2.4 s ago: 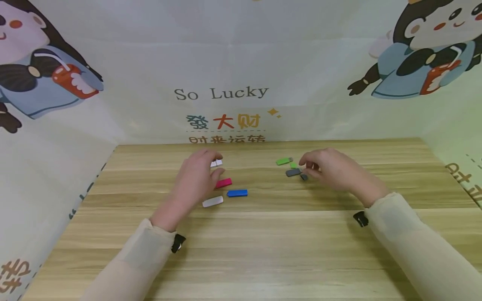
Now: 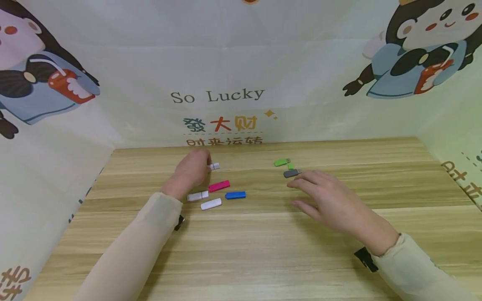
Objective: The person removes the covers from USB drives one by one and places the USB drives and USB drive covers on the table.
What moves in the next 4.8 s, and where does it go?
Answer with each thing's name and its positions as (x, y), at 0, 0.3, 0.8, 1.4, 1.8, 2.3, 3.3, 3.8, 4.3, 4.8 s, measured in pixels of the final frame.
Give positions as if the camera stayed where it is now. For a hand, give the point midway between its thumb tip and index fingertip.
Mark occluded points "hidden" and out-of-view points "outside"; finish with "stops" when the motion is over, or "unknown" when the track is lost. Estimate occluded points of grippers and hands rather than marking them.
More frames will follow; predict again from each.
white rectangular USB drive: (210, 167) (211, 166) (218, 164) (235, 170) (250, 178) (265, 189) (269, 194) stops
white square USB cap: (217, 166) (217, 164) (226, 161) (243, 168) (257, 176) (273, 187) (278, 193) stops
left hand: (207, 166) (207, 165) (216, 165) (230, 170) (243, 177) (257, 186) (263, 191) stops
right hand: (281, 192) (281, 188) (279, 183) (277, 179) (270, 178) (265, 183) (266, 193) stops

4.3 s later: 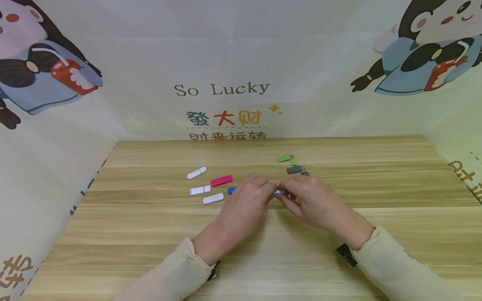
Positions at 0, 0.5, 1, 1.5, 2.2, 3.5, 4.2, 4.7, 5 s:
white rectangular USB drive: (275, 192) (274, 193) (275, 192) (275, 192) (271, 191) (263, 172) (258, 158) (263, 157) (265, 160)
white square USB cap: (281, 191) (281, 192) (281, 191) (282, 191) (283, 190) (294, 188) (300, 192) (301, 195) (303, 196)
left hand: (269, 189) (268, 189) (269, 190) (268, 189) (267, 189) (258, 172) (253, 159) stops
right hand: (269, 192) (268, 192) (268, 192) (269, 191) (268, 190) (282, 187) (289, 192) (290, 195) (292, 195)

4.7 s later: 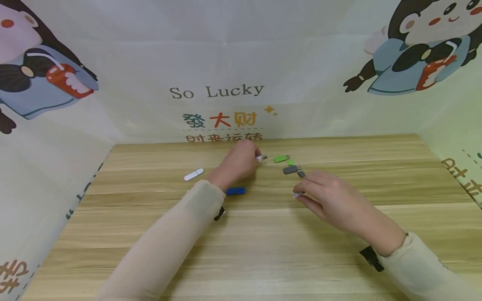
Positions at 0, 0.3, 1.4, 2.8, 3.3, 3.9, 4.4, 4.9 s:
white square USB cap: (297, 195) (298, 195) hidden (281, 174) (275, 168) (270, 168) stops
left hand: (253, 159) (254, 161) (255, 159) (245, 158) (238, 170) (231, 181) (226, 184) (224, 182)

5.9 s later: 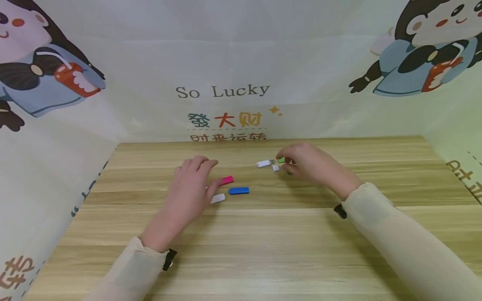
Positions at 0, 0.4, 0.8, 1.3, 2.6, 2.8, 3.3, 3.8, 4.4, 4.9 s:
white rounded USB drive: (196, 174) (196, 174) (196, 174) (196, 174) (201, 173) (200, 173) (204, 169) (227, 168) (254, 176) (270, 182)
white rounded USB cap: (204, 170) (204, 170) (204, 170) (204, 170) (205, 171) (205, 170) (209, 167) (232, 166) (259, 174) (276, 181)
left hand: (215, 170) (203, 165) (197, 163) (196, 164) (196, 171) (195, 171) (198, 167) (220, 170) (242, 175) (258, 180)
right hand: (272, 164) (276, 169) (281, 176) (283, 185) (284, 194) (284, 195) (283, 189) (280, 182) (271, 177) (267, 177)

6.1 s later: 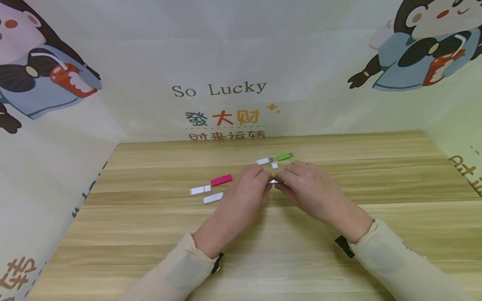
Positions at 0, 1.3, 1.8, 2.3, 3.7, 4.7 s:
white rounded USB drive: (271, 181) hidden hidden hidden (270, 178) (289, 174)
white rounded USB cap: (276, 181) (278, 184) (278, 184) (278, 184) (292, 177) (318, 176)
right hand: (265, 180) (267, 182) (267, 183) (268, 183) (278, 177) (304, 179)

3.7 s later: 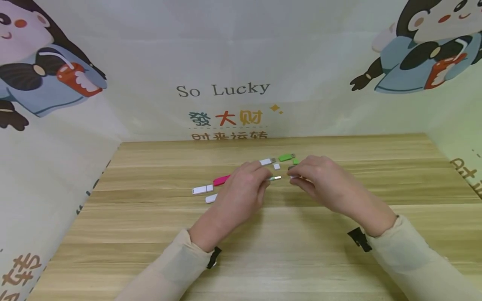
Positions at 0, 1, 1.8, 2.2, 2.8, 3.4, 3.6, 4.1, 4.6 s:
white rounded USB drive: (273, 178) (291, 175) (307, 179) stops
white rounded USB cap: (294, 177) (320, 177) (328, 181) (328, 181) (325, 182) (321, 183) (319, 183) stops
left hand: (263, 178) (283, 175) (295, 176) (296, 177) (296, 177) (287, 170) (281, 168) (262, 167) (233, 165)
right hand: (280, 177) (307, 179) (314, 181) (315, 182) (313, 182) (310, 182) (308, 182) (305, 183) (304, 184)

